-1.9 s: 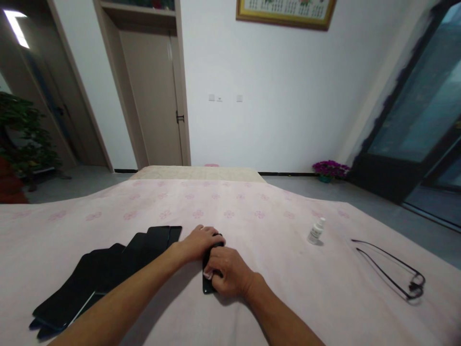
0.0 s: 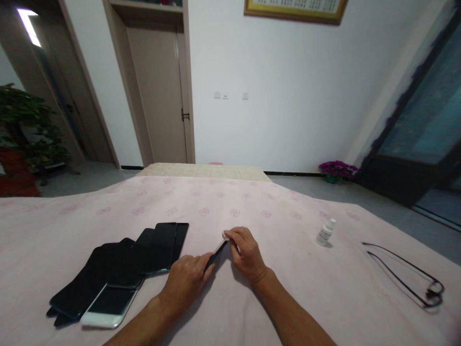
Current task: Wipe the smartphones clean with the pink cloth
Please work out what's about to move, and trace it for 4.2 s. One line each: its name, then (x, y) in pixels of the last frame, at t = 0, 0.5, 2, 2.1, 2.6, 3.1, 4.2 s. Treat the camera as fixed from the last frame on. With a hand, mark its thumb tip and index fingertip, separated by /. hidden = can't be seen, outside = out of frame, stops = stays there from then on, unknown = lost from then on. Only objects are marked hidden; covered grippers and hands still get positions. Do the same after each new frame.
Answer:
small pink cloth: (226, 235) (212, 249) (237, 229) (237, 231) (238, 228) (221, 242) (238, 235)
right hand: (234, 242)/(223, 233) (220, 255)/(209, 246) (238, 229)/(235, 225) (237, 231)/(233, 228) (241, 229)/(236, 224) (229, 246)/(217, 238) (237, 234)/(231, 233)

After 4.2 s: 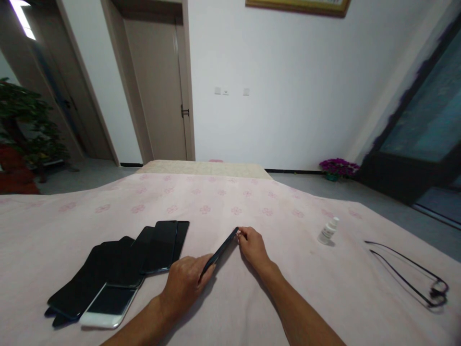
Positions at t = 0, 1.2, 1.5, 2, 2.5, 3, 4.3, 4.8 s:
small pink cloth: (239, 234) (227, 238) (229, 236) (228, 238) (226, 240) (225, 242) (226, 234) (238, 225)
left hand: (212, 265)/(214, 257) (209, 262)/(209, 245) (215, 282)/(214, 245) (215, 283)/(215, 252) (217, 284)/(215, 256) (219, 287)/(218, 257) (219, 288)/(221, 262) (210, 273)/(216, 257)
right hand: (239, 233)/(233, 232) (233, 241)/(225, 238) (234, 239)/(227, 236) (232, 240)/(225, 239) (231, 242)/(224, 241) (232, 246)/(222, 243) (231, 235)/(224, 234) (239, 227)/(235, 222)

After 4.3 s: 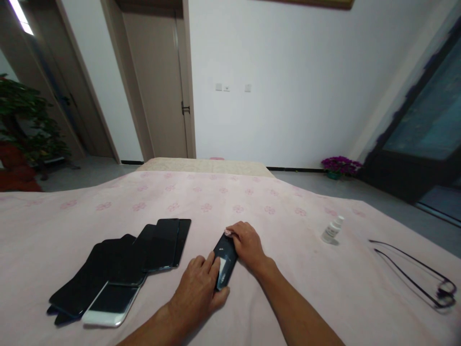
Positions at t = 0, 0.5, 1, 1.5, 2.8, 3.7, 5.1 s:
dark blue smartphone with white sticker: (224, 259) (226, 251) (223, 248) (221, 248) (222, 248) (225, 250) (220, 247)
small pink cloth: (228, 233) (241, 224) (230, 229) (228, 231) (228, 231) (236, 226) (219, 240)
left hand: (221, 287)/(223, 261) (213, 271)/(219, 256) (211, 264)/(217, 253) (210, 263)/(217, 252) (210, 262)/(217, 253) (211, 265)/(219, 255) (212, 257)/(221, 251)
right hand: (234, 234)/(226, 232) (242, 225)/(238, 220) (236, 232)/(228, 227) (235, 235)/(224, 228) (236, 234)/(226, 227) (240, 227)/(234, 224) (228, 245)/(216, 237)

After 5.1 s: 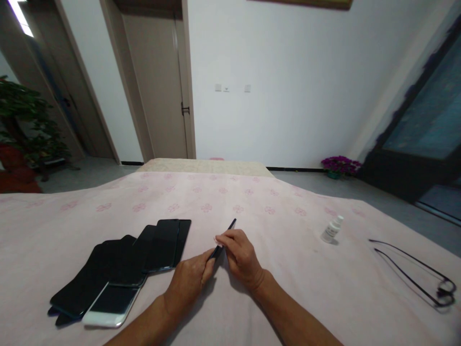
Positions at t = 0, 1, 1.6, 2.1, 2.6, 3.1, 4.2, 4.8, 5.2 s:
dark blue smartphone with white sticker: (220, 247) (225, 255) (228, 254) (228, 255) (229, 255) (230, 256) (230, 250) (223, 244) (224, 252)
small pink cloth: (219, 240) (230, 235) (226, 241) (223, 235) (216, 245) (235, 241) (242, 261) (241, 239) (241, 242)
left hand: (212, 257)/(221, 251) (220, 276)/(229, 265) (218, 276)/(233, 271) (220, 278)/(233, 272) (222, 280)/(233, 273) (221, 280)/(233, 273) (221, 248)/(239, 237) (219, 255)/(214, 237) (218, 274)/(220, 248)
right hand: (228, 245)/(216, 237) (234, 237)/(226, 237) (233, 243)/(224, 243) (229, 237)/(220, 237) (224, 244)/(214, 247) (240, 241)/(233, 240) (250, 267)/(242, 267) (247, 241)/(241, 240) (246, 245)/(239, 244)

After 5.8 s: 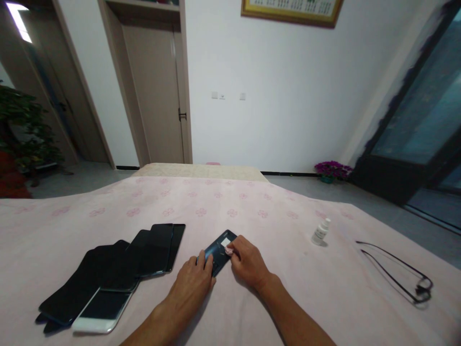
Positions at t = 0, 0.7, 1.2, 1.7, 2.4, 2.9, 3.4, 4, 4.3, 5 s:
dark blue smartphone with white sticker: (218, 255) (220, 248) (219, 249) (216, 244) (224, 252) (222, 260) (222, 260) (222, 260) (231, 251) (231, 254)
small pink cloth: (229, 250) (227, 236) (223, 241) (241, 229) (243, 233) (230, 242) (224, 246) (224, 257) (254, 235) (254, 241)
left hand: (207, 275)/(212, 257) (209, 263)/(214, 258) (210, 263)/(215, 258) (205, 255)/(208, 251) (211, 273)/(217, 265) (226, 237)/(230, 238) (218, 236)/(218, 244) (223, 239)/(224, 246) (224, 247)/(227, 245) (242, 258)/(232, 236)
right hand: (235, 251)/(229, 251) (236, 243)/(225, 235) (232, 246)/(220, 238) (241, 227)/(240, 224) (245, 227)/(246, 236) (235, 232)/(236, 244) (228, 242)/(229, 235) (227, 242)/(229, 242) (257, 221)/(257, 224) (249, 240)/(246, 237)

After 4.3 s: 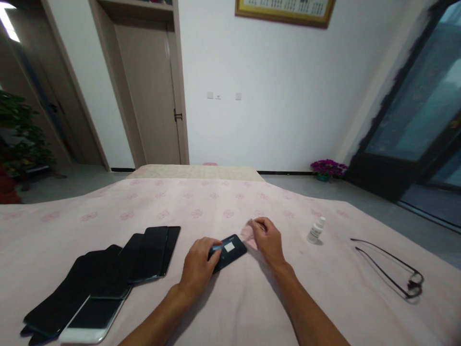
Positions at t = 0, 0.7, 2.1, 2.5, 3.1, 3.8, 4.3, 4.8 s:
dark blue smartphone with white sticker: (223, 254) (225, 256) (212, 249) stops
small pink cloth: (249, 235) (251, 242) (245, 256) (246, 256) (248, 256) (244, 245) (242, 245) (239, 249)
left hand: (219, 249)/(223, 246) (238, 259)/(228, 237) (213, 251)/(212, 250) (215, 255)/(215, 255) (215, 255)/(216, 255) (217, 255)/(218, 255) stops
right hand: (253, 221)/(253, 224) (245, 241)/(242, 237) (235, 241)/(230, 241) (237, 240)/(230, 235) (242, 246)/(233, 240) (242, 248)/(232, 242) (243, 248)/(233, 244) (242, 251)/(232, 253)

